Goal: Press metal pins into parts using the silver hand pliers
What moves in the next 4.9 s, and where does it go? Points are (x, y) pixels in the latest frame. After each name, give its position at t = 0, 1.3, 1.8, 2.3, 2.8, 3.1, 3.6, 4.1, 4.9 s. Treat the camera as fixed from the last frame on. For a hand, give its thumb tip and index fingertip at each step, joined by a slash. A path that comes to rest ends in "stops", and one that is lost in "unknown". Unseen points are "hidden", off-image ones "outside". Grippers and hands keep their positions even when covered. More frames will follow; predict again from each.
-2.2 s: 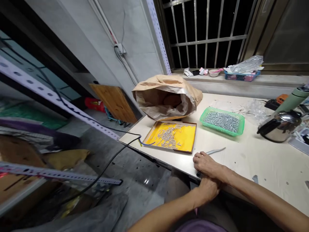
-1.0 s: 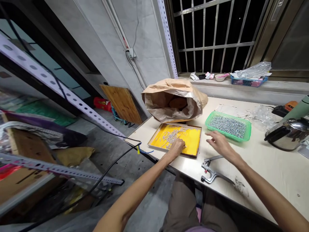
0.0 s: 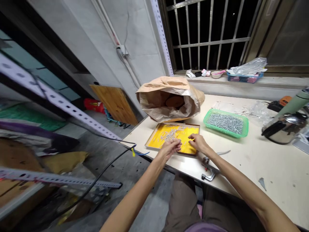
silver hand pliers: (211, 169) (211, 168) (210, 169) (211, 169) (219, 167) (219, 167) (208, 167) (210, 165) (209, 168)
left hand: (181, 140)/(178, 142) (205, 175)/(201, 176) (207, 178)/(201, 177) (206, 171)/(202, 173) (218, 171)/(218, 164) (220, 168)/(217, 166) (223, 181)/(226, 174) (225, 188)/(226, 181) (182, 145)/(181, 147)
right hand: (189, 141)/(187, 139) (228, 178)/(221, 174) (224, 181)/(218, 154) (223, 175)/(223, 165) (223, 172)/(223, 165) (222, 167)/(223, 168) (224, 157)/(223, 157) (202, 171)/(202, 172) (224, 124)/(222, 118)

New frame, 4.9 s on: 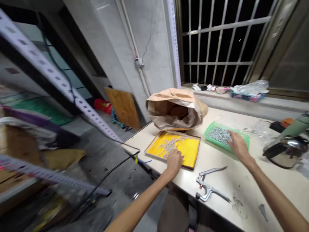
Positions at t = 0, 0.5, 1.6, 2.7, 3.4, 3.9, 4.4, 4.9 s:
silver hand pliers: (207, 184) (207, 185) (206, 184) (218, 183) (207, 182) (210, 182) (208, 184) (208, 184)
left hand: (182, 155)/(181, 157) (187, 158)/(187, 161) (200, 189)/(197, 194) (216, 191)/(218, 178) (219, 198)/(224, 190) (220, 210)/(226, 205) (191, 153)/(192, 152) (176, 143)/(177, 145)
right hand: (227, 138)/(225, 132) (214, 192)/(210, 187) (214, 194)/(213, 177) (223, 193)/(222, 180) (225, 179)/(225, 178) (198, 181)/(199, 184) (228, 134)/(226, 132) (218, 178)/(214, 174)

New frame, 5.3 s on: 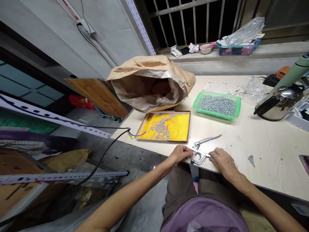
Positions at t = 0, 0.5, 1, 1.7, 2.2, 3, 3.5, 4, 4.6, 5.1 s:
silver hand pliers: (201, 151) (201, 152) (201, 152) (210, 150) (210, 148) (203, 147) stops
left hand: (193, 152)/(192, 154) (195, 157)/(191, 160) (196, 157)/(192, 160) (208, 156)/(210, 146) (209, 150)/(208, 147) (210, 157)/(213, 149) (180, 127)/(182, 128) (187, 124)/(187, 126) (186, 131)/(188, 132) (199, 152)/(192, 155)
right hand: (211, 157)/(209, 156) (212, 158)/(210, 158) (211, 159)/(208, 139) (214, 156)/(212, 146) (214, 150)/(213, 146) (190, 151)/(192, 153) (220, 101)/(218, 99) (210, 154)/(208, 151) (211, 154)/(209, 155) (212, 154)/(209, 156)

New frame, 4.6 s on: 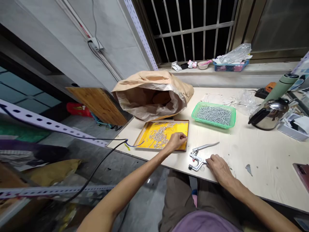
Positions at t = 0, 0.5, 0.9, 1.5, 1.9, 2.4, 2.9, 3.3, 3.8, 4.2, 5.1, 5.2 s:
silver hand pliers: (200, 159) (199, 157) (199, 158) (198, 158) (208, 158) (209, 158) (197, 158) (199, 157) (198, 159) stops
left hand: (185, 140)/(186, 141) (197, 161)/(190, 165) (195, 164)/(190, 165) (193, 160)/(190, 161) (206, 165)/(209, 153) (206, 161)/(208, 158) (215, 176)/(218, 169) (212, 176)/(216, 170) (181, 139)/(183, 139) (186, 131)/(187, 134) (193, 162)/(189, 164) (193, 163)/(189, 164)
right hand: (209, 163)/(208, 165) (210, 163)/(207, 165) (208, 164)/(206, 160) (208, 162)/(207, 151) (212, 165)/(209, 151) (212, 163)/(212, 157) (208, 148)/(207, 149) (187, 162)/(188, 164) (215, 107)/(215, 103) (206, 156)/(202, 154) (207, 165)/(206, 167) (207, 165)/(206, 167)

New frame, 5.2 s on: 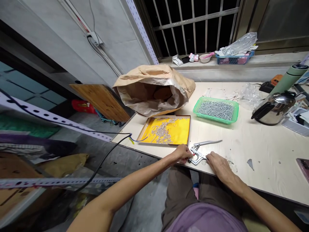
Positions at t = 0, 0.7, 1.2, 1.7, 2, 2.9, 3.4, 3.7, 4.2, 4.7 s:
silver hand pliers: (199, 153) (199, 154) (199, 154) (206, 153) (209, 154) (199, 153) (198, 151) (198, 154) (198, 154) (200, 155)
left hand: (195, 157)/(191, 158) (192, 159)/(190, 160) (193, 159)/(189, 161) (203, 159)/(204, 150) (207, 159)/(208, 150) (218, 172)/(220, 164) (202, 156)/(205, 151) (184, 146)/(187, 145) (167, 131)/(168, 133) (178, 137)/(178, 138)
right hand: (208, 159)/(208, 162) (208, 161)/(207, 157) (206, 161)/(207, 144) (208, 160)/(208, 148) (212, 159)/(212, 151) (207, 142)/(206, 143) (187, 151)/(187, 154) (196, 122)/(191, 122) (207, 140)/(203, 137) (207, 162)/(204, 156)

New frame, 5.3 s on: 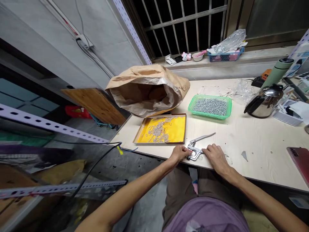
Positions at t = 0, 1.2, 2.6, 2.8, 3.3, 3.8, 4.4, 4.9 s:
silver hand pliers: (197, 149) (197, 150) (205, 148) (205, 147) (196, 148) (195, 147) (193, 150) (196, 149)
left hand: (192, 152)/(190, 154) (191, 155)/(188, 157) (204, 152)/(204, 146) (204, 150)/(203, 146) (214, 162)/(215, 153) (212, 165)/(214, 157) (163, 128)/(163, 131) (180, 140)/(181, 142)
right hand: (205, 152)/(203, 151) (204, 156)/(204, 140) (208, 150)/(207, 147) (208, 148)/(208, 147) (208, 135)/(207, 136) (185, 149)/(185, 151) (200, 124)/(199, 122) (206, 152)/(205, 152)

